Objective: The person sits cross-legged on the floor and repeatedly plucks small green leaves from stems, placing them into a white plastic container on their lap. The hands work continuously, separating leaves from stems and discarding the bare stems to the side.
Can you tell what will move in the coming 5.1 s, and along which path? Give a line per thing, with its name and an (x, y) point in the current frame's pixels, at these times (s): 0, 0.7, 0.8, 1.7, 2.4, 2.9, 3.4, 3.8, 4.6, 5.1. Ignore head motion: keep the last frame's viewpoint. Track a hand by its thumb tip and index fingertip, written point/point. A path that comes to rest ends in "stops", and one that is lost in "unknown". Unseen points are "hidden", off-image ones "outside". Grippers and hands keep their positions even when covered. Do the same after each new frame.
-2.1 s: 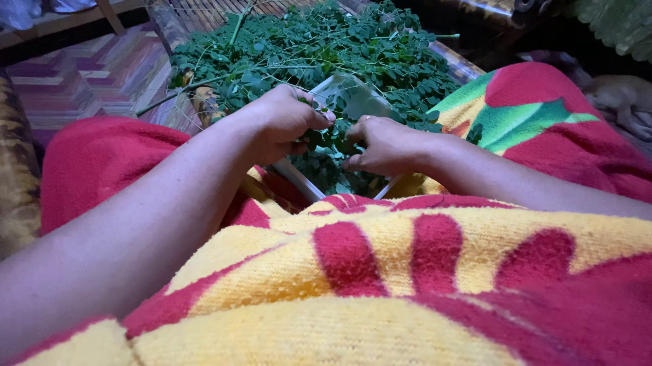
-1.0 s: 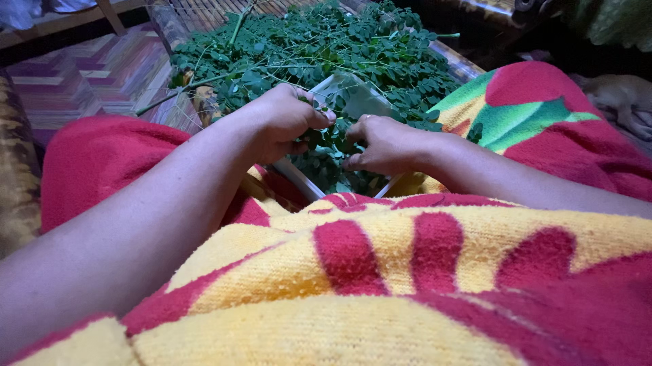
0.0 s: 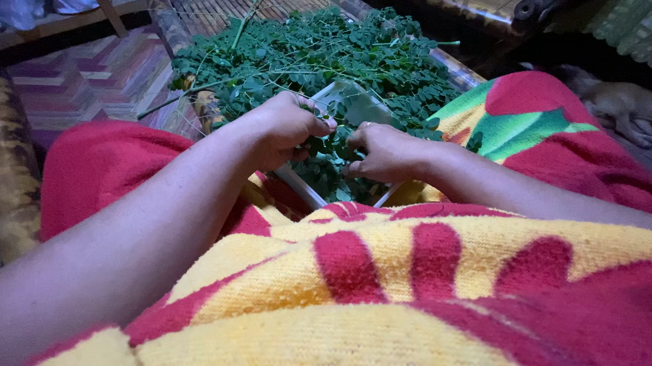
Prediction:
right hand: (346, 174)/(351, 148) (346, 175)/(350, 147) (346, 175)/(351, 144) (347, 176)/(352, 154) (342, 178)/(348, 147) (345, 180)/(348, 152) (344, 181)/(348, 156) (343, 182)/(348, 154) (356, 131)/(353, 134) (354, 111)/(349, 129)

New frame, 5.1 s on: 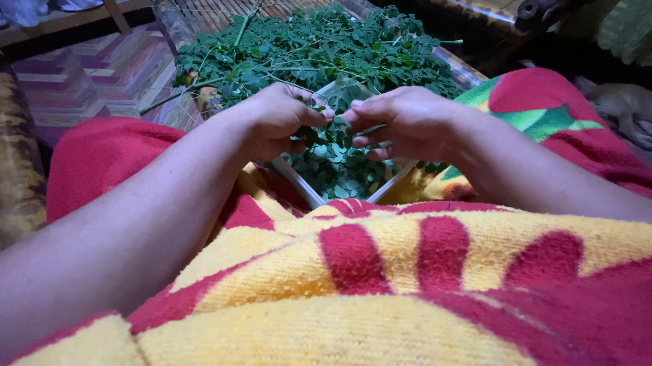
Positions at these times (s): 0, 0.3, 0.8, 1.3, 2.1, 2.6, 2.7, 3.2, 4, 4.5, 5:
right hand: (356, 103)/(350, 122) (346, 121)/(347, 126) (352, 116)/(354, 125) (347, 120)/(348, 126) (341, 125)/(345, 134) (361, 130)/(359, 132) (361, 133)/(351, 127) (360, 125)/(364, 133) (368, 121)/(369, 127) (368, 130)/(360, 127) (363, 125)/(369, 135)

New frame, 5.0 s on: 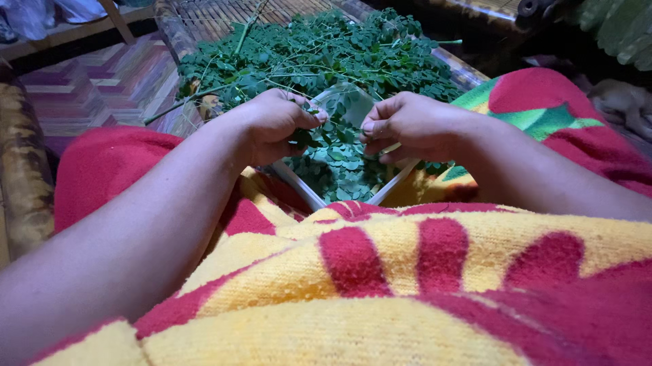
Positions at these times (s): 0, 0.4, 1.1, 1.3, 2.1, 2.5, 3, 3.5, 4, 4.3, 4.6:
left hand: (326, 118)/(320, 114) (324, 117)/(322, 112) (326, 114)/(322, 114) (327, 116)/(322, 118) (330, 121)/(328, 124) stops
right hand: (363, 127)/(369, 137) (361, 143)/(349, 135) (360, 143)/(356, 138) (360, 146)/(367, 148) (343, 133)/(346, 141) (346, 129)/(346, 138) (346, 147)/(345, 144) (349, 155)/(357, 157) (343, 162)/(353, 159) (343, 157)/(352, 154) (342, 154)/(350, 151)

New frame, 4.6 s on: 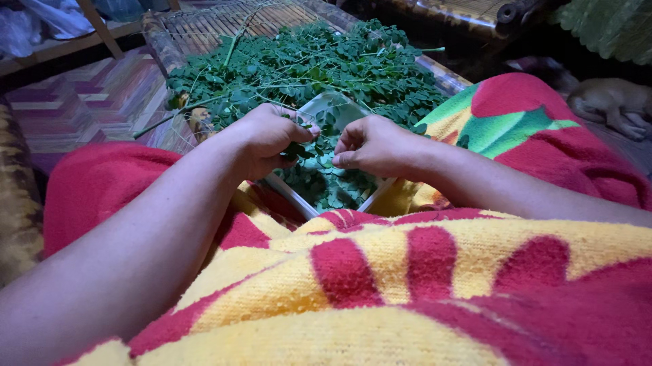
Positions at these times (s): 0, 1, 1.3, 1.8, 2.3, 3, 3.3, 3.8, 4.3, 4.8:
left hand: (317, 134)/(316, 134) (322, 136)/(316, 136) (320, 134)/(315, 136) (319, 130)/(314, 133) (318, 130)/(314, 134) (319, 130)/(311, 132) (318, 127)/(308, 129) (321, 132)/(313, 132) (322, 139)/(319, 130) (313, 114)/(313, 118)
right hand: (334, 164)/(341, 161) (327, 137)/(330, 142) (332, 132)/(336, 139) (333, 127)/(335, 131) (330, 134)/(333, 141) (333, 147)/(340, 152) (338, 158)/(344, 162) (328, 150)/(334, 157) (329, 131)/(335, 139) (340, 133)/(343, 142)

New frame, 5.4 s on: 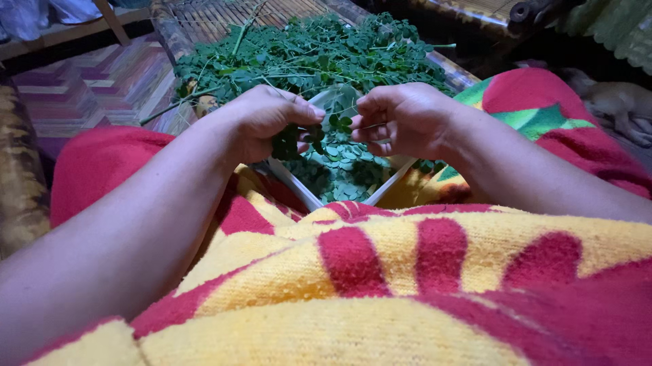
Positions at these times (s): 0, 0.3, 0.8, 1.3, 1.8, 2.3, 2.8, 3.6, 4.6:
left hand: (324, 113)/(319, 118) (322, 113)/(317, 119) (321, 113)/(316, 121) (318, 113)/(313, 121) (320, 114)/(317, 121) (317, 115)/(314, 120) (329, 124)/(326, 129) stops
right hand: (360, 99)/(358, 114) (351, 115)/(347, 122) (360, 120)/(358, 126) (360, 123)/(359, 128) (348, 142)/(355, 148) (351, 144)/(357, 150) (345, 134)/(349, 140) (344, 139)/(348, 145) (341, 132)/(345, 137)

